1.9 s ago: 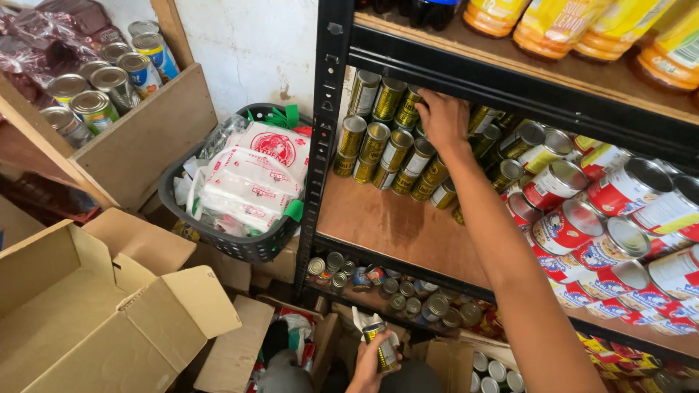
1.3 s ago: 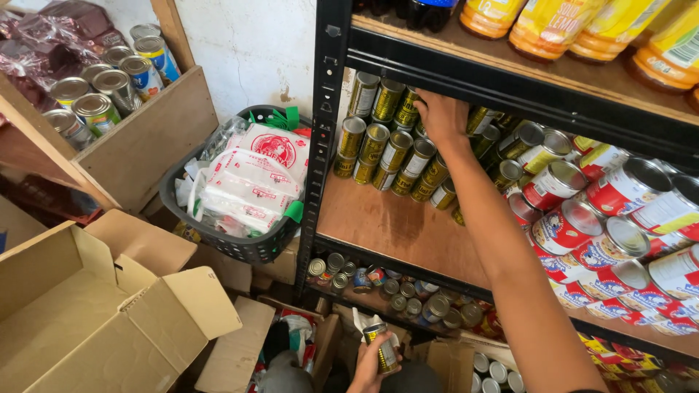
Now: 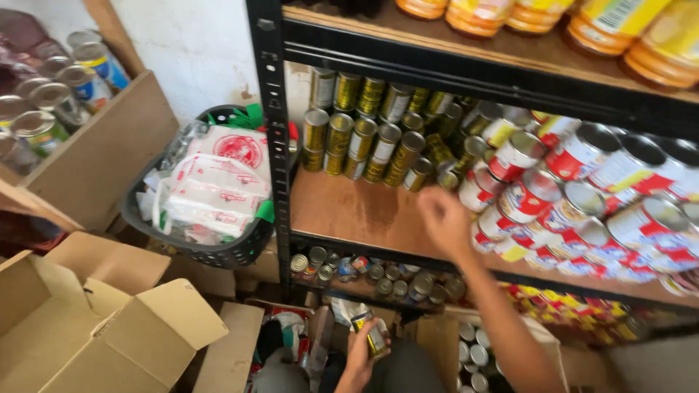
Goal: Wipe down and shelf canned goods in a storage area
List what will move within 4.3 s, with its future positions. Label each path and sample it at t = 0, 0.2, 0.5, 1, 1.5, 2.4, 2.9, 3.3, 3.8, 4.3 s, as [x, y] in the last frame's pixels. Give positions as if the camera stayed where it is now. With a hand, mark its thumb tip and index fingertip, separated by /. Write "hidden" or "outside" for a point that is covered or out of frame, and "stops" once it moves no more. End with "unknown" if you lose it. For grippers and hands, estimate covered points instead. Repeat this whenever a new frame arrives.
white wiping cloth: [347, 312] [347, 313] [381, 322] [361, 320] [365, 322] [365, 317] stops
small gold-label can: [372, 335] [374, 336] [403, 342] [492, 176] hidden hidden hidden hidden hidden hidden
small gold-label can: [439, 153] [439, 153] [439, 153] [439, 153] [439, 153] [439, 153] [439, 153] [432, 148] [437, 132] [412, 105]
left hand: [372, 322]/[378, 322] [379, 325]/[381, 326] [389, 332]/[393, 329] [361, 320]/[367, 318] [359, 321]/[366, 320] [357, 317]/[372, 321] stops
right hand: [424, 204]/[423, 196] [400, 344]/[398, 340] [397, 358]/[408, 341] [475, 186]/[497, 160] [490, 98]/[503, 78] [400, 133]/[397, 133] [430, 165]/[443, 161] [433, 168]/[448, 163] [443, 122]/[452, 112] [418, 90]/[427, 90]

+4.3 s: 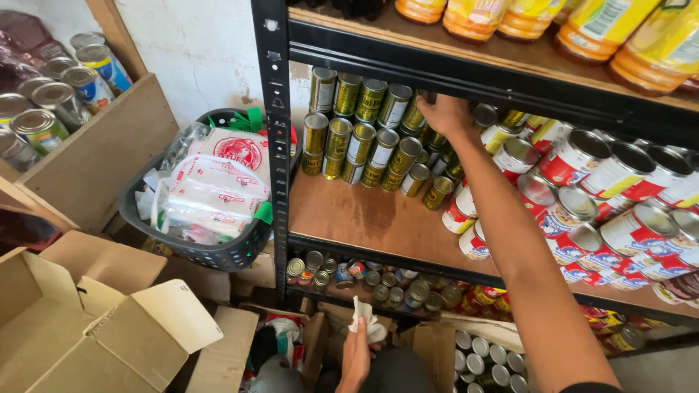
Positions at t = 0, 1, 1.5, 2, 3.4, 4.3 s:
white wiping cloth: [367, 321] [368, 322] [368, 322] [368, 322] [424, 376] outside
small gold-label can: [415, 115] [414, 113] [414, 113] [416, 113] [441, 108] hidden
left hand: [360, 321]/[374, 325] [360, 321]/[373, 330] [360, 322]/[374, 327] [361, 321]/[372, 326] outside/[434, 391] outside/[455, 391]
right hand: [421, 100]/[430, 101] [420, 104]/[425, 99] [418, 104]/[422, 98] [418, 106]/[422, 100] outside/[428, 383] outside

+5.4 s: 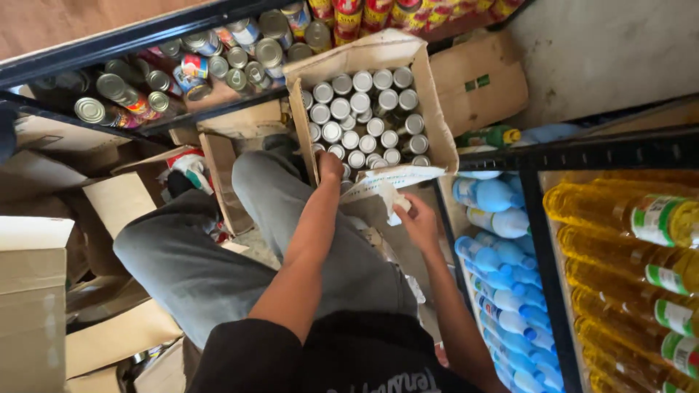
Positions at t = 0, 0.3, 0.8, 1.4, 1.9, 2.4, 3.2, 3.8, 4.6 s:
white wiping cloth: [392, 202] [398, 203] [401, 163] [184, 56] hidden hidden outside [172, 186] [171, 201]
small gold-label can: hidden hidden [322, 168] [214, 190] [201, 189] [197, 188] [199, 185] [211, 203] [213, 207]
left hand: [336, 161]/[330, 163] [343, 159]/[338, 157] [315, 200]/[320, 167] [228, 191]/[228, 197] [203, 192]/[214, 189] [195, 189]/[211, 185] [189, 185]/[205, 176] [205, 196]/[213, 181] [210, 199]/[211, 187]
right hand: [395, 208]/[403, 197] [401, 209]/[408, 200] [402, 180]/[403, 165] [154, 22]/[157, 6] outside outside outside [194, 239]/[180, 200] [186, 246]/[175, 210]

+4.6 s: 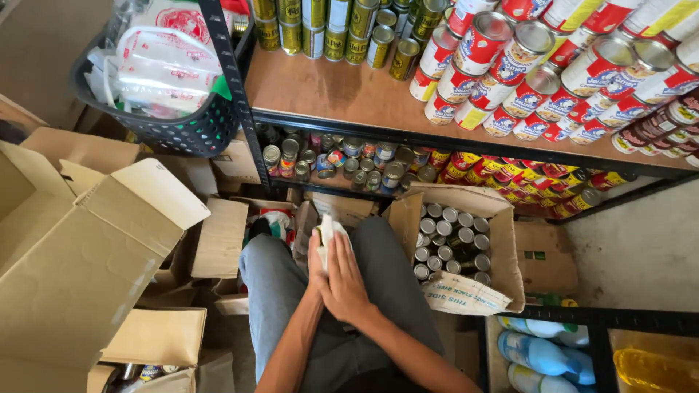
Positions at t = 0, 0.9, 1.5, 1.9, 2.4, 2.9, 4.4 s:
white wiping cloth: [329, 235] [319, 218] [305, 225] [318, 224] [337, 211] [335, 229] [342, 260]
small gold-label can: [327, 253] [318, 235] [312, 243] [317, 249] [328, 236] [339, 244] [383, 130]
left hand: [330, 246]/[332, 238] [307, 221]/[318, 223] [319, 229]/[317, 224] [290, 233]/[312, 228] [329, 235]/[321, 224] [352, 251]/[331, 230] [325, 226]/[346, 239]
right hand: [316, 273]/[330, 242] [332, 231]/[329, 219] [330, 240]/[323, 228] [328, 224]/[320, 214] [341, 220]/[341, 209] [345, 236]/[340, 233] [383, 134]/[395, 121]

